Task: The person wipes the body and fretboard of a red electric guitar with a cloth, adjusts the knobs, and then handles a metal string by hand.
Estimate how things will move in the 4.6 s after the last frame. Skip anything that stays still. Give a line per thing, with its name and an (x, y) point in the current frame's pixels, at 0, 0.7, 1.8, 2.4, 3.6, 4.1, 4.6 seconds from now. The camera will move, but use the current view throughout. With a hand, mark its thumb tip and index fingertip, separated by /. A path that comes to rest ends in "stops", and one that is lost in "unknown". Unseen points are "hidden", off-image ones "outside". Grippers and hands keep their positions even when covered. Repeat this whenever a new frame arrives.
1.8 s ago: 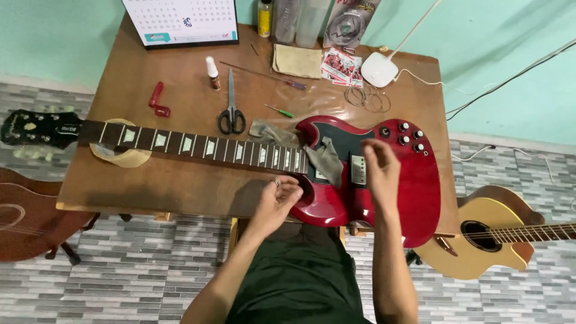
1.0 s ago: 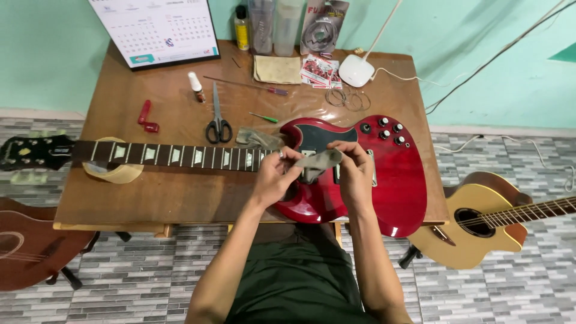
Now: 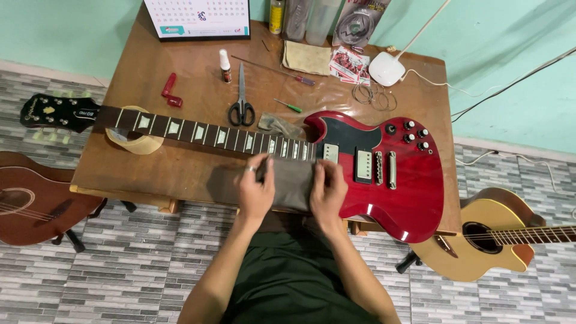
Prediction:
gray wiping cloth: (292, 184) (219, 139) (312, 151) (287, 138) (142, 122) (136, 117) (144, 120)
left hand: (271, 160)/(271, 155) (278, 137)/(259, 124) (326, 137)/(307, 111) (302, 130)/(274, 105) (127, 80)/(76, 63) (112, 79)/(62, 67) (124, 73)/(74, 61)
right hand: (322, 165)/(320, 161) (330, 162)/(333, 157) (343, 159)/(346, 153) stops

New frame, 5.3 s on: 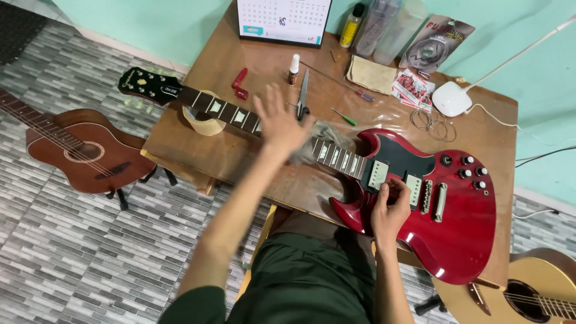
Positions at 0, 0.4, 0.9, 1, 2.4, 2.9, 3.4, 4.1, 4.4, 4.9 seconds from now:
gray wiping cloth: (301, 148) (268, 133) (230, 121) (256, 129) (368, 156) (279, 143) (376, 181) (363, 177) (364, 180) (352, 163)
left hand: (315, 118)/(292, 89) (273, 97)/(244, 75) (227, 78)/(192, 63) (257, 85)/(225, 67) (382, 143)/(362, 125) (272, 103)/(249, 81) (401, 158)/(387, 131) (396, 150)/(381, 123) (406, 157)/(394, 126) (375, 184)/(375, 158)

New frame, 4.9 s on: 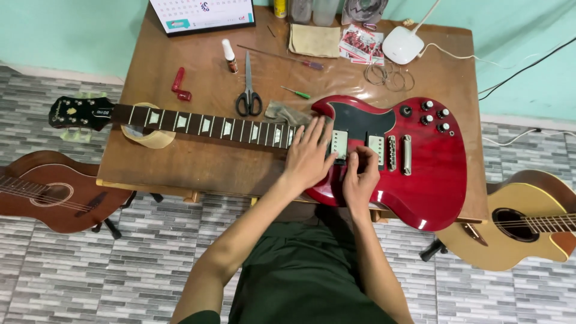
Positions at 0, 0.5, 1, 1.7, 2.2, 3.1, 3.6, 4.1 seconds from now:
gray wiping cloth: (311, 137) (316, 134) (304, 136) (140, 116) (141, 117) (108, 112) (118, 107) (290, 135)
left hand: (338, 152)/(331, 125) (336, 162)/(315, 128) (340, 172)/(320, 140) (174, 117)/(142, 103) (173, 120)/(151, 104) (120, 117)/(101, 107) (129, 116)/(120, 106) (300, 161)/(302, 143)

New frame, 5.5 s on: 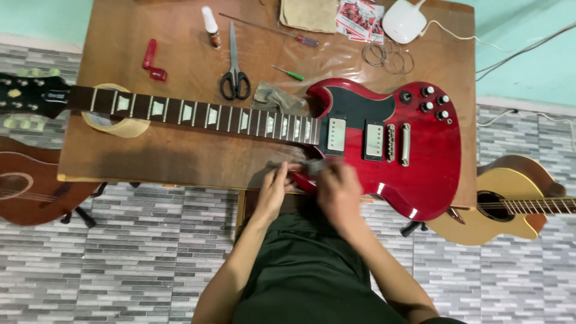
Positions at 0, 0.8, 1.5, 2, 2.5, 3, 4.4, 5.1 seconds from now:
gray wiping cloth: (315, 168) (359, 131) (362, 103) (360, 105) (348, 99) (349, 115) (339, 93) (335, 185)
left hand: (286, 162)/(300, 165) (290, 168)/(284, 170) (290, 166)/(289, 173) (288, 164)/(293, 170) (289, 160)/(294, 169) (289, 163)/(294, 171) (289, 163)/(294, 173) (294, 163)/(290, 163)
right hand: (321, 174)/(321, 171) (366, 124)/(362, 124) (367, 104)/(365, 99) (363, 104)/(363, 98) (351, 100)/(354, 96) (350, 109)/(350, 104) (343, 96)/(343, 91) (339, 186)/(338, 179)

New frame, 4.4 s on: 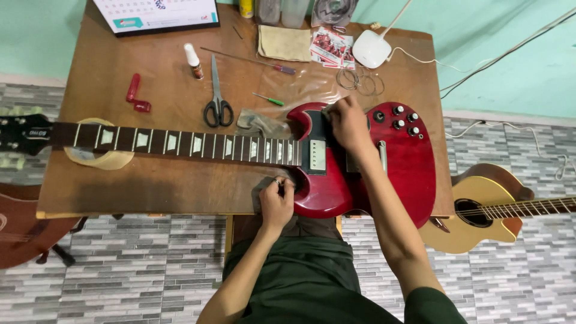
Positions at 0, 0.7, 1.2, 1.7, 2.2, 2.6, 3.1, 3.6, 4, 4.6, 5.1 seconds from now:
gray wiping cloth: (329, 112) (333, 199) (352, 191) (303, 202) (309, 182) (389, 199) (281, 181) (360, 199) (281, 183) (419, 208) (374, 118)
left hand: (288, 181)/(293, 190) (293, 181)/(289, 180) (311, 204)/(324, 165) (286, 184)/(306, 174) (275, 177)/(298, 177) (295, 180)/(295, 182) (262, 172)/(268, 175) (281, 180)/(286, 183) (265, 175)/(271, 176) (286, 175)/(291, 191) (287, 178)/(288, 188)
right hand: (333, 115)/(333, 111) (337, 200)/(335, 193) (357, 195)/(360, 192) (307, 214)/(299, 198) (289, 194)/(292, 184) (381, 211)/(387, 195) (277, 187)/(272, 182) (352, 215)/(350, 210) (281, 194)/(280, 186) (408, 206)/(423, 197) (369, 124)/(367, 122)

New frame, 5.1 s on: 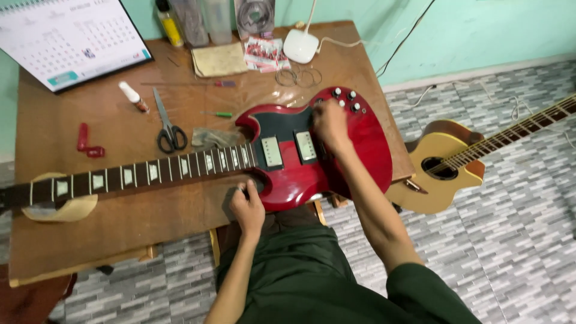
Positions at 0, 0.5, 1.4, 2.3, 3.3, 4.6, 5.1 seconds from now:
gray wiping cloth: (318, 109) (316, 108) (318, 130) (306, 148) (339, 127) (342, 118) (317, 181)
right hand: (315, 115)/(313, 114) (315, 119)/(311, 116) (317, 141)/(313, 135) (307, 159)/(300, 148) (340, 125)/(339, 119) (345, 124)/(345, 117) (312, 194)/(312, 179)

